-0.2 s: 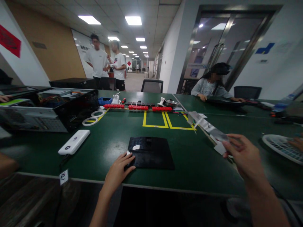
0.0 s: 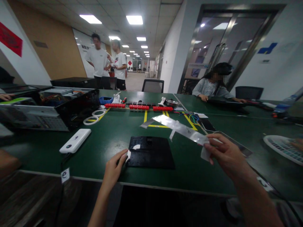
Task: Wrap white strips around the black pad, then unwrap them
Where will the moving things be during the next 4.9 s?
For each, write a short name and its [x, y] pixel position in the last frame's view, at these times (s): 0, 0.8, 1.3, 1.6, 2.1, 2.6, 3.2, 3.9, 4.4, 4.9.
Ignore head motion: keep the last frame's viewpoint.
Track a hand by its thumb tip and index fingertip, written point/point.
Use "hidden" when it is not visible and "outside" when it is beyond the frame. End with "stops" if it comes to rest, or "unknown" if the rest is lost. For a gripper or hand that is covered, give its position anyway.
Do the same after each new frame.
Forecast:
black plastic pad: [151, 152] [150, 152] [150, 152] [150, 152] [150, 151] [150, 152] [156, 149] [196, 143] [198, 144] [199, 144]
white flat ribbon strip: [179, 128] [149, 152] [149, 154] [149, 154] [149, 154] [148, 154] [155, 151] [199, 146] [201, 147] [220, 138]
left hand: [125, 155]/[128, 151] [131, 157]/[133, 151] [151, 170]/[150, 157] [152, 174]/[150, 156] [152, 174]/[149, 156] [124, 151]/[125, 144] [116, 155]/[119, 152] stops
right hand: [203, 145]/[204, 139] [168, 155]/[166, 151] [166, 155]/[163, 151] [167, 156]/[164, 151] [168, 156]/[169, 149] [158, 139]/[154, 138] [135, 162]/[130, 152] [181, 150]/[175, 142] [185, 150]/[181, 145] [218, 128]/[217, 128]

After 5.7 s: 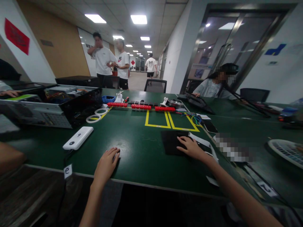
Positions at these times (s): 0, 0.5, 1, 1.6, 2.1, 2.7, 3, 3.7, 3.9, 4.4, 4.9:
black plastic pad: [184, 143] [179, 144] [175, 144] [151, 149] stops
white flat ribbon strip: [209, 147] [209, 147] [209, 147] [209, 147] [225, 155] [204, 140] [160, 150] [149, 151] stops
left hand: [119, 154]/[120, 150] [119, 154]/[120, 150] [120, 155]/[120, 150] [142, 164]/[144, 154] [139, 162]/[144, 155] [140, 162]/[144, 155] [126, 152]/[134, 149] [144, 163]/[147, 154] [146, 165]/[149, 154] [147, 166]/[146, 153] [145, 164]/[144, 153]
right hand: [177, 147]/[176, 138] [195, 142]/[194, 140] [186, 150]/[186, 140] [161, 156]/[167, 146] [216, 153]/[223, 149] [208, 145]/[204, 139] [172, 154]/[163, 151] [152, 156]/[148, 153] [152, 157]/[148, 154] stops

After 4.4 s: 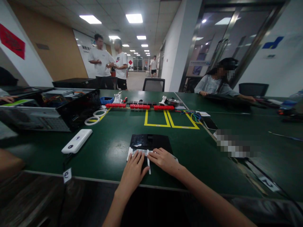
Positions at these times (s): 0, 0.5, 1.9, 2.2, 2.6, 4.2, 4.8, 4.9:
black plastic pad: [151, 149] [151, 149] [151, 149] [152, 150] [152, 150] hidden [204, 145] [204, 145]
white flat ribbon strip: [148, 153] [147, 152] [149, 153] [150, 153] [149, 153] hidden [215, 130] [215, 131]
left hand: [147, 166]/[146, 153] [146, 164]/[144, 153] [142, 160]/[143, 151] [120, 153]/[122, 148] [119, 156]/[120, 152] stops
right hand: [152, 159]/[147, 155] [151, 159]/[146, 155] [159, 197]/[147, 186] [161, 174]/[150, 167] [133, 165]/[130, 145] unknown

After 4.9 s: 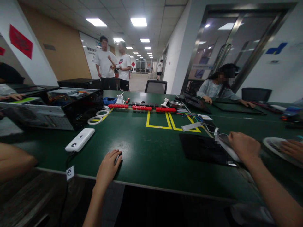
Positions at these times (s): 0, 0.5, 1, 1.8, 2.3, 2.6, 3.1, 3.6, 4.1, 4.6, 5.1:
black plastic pad: [205, 148] [203, 148] [184, 149] [159, 155] [159, 155] [159, 155] [159, 155] [159, 155] [160, 155] [158, 150] [158, 150]
white flat ribbon strip: [217, 134] [215, 135] [215, 135] [215, 135] [215, 135] [216, 136] [204, 122] [161, 150] [157, 159] [157, 152] [157, 152]
left hand: [121, 157]/[122, 152] [121, 156]/[122, 152] [122, 157]/[122, 152] [122, 157]/[122, 152] [122, 157]/[122, 152] [122, 157]/[122, 152] [121, 157]/[122, 152] [129, 157]/[133, 152] [149, 168]/[154, 159] [149, 161]/[153, 152] [157, 163]/[154, 151]
right hand: [229, 135]/[230, 138] [199, 146]/[199, 143] [177, 149]/[178, 144] [154, 155]/[153, 147] [215, 135]/[215, 132] [223, 140]/[222, 142] [219, 132]/[217, 130] [186, 154]/[173, 149] [176, 163]/[167, 160] [173, 157]/[165, 154] [173, 157]/[164, 154]

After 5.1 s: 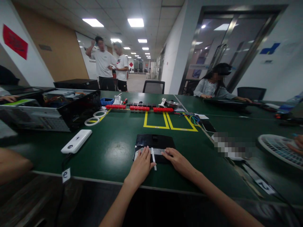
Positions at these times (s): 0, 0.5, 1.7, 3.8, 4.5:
black plastic pad: [156, 149] [156, 150] [156, 149] [200, 145] [187, 145]
white flat ribbon strip: [154, 151] [154, 152] [156, 151] hidden [224, 140]
left hand: [154, 163]/[151, 151] [157, 167]/[155, 153] [119, 155]/[120, 150] [120, 157]/[121, 151] [121, 157]/[121, 152]
right hand: [170, 157]/[162, 154] [173, 160]/[162, 154] [143, 163]/[138, 150] unknown

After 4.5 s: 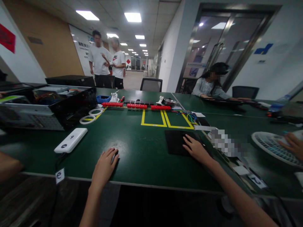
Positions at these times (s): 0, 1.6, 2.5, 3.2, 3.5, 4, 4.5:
black plastic pad: [185, 143] [159, 150] [159, 150] [159, 150] [159, 150] [158, 149] [157, 148]
white flat ribbon strip: [221, 137] [224, 139] [159, 150] [156, 152] stops
left hand: [118, 156]/[118, 150] [118, 156]/[118, 150] [142, 162]/[145, 152] [151, 164]/[156, 156] [149, 162]/[155, 155] [142, 161]/[153, 154] [157, 168]/[155, 153]
right hand: [184, 145]/[181, 137] [237, 157]/[234, 141] [178, 157]/[164, 149] [180, 159]/[162, 155] [178, 160]/[160, 155] [175, 157]/[158, 155] [168, 166]/[160, 153]

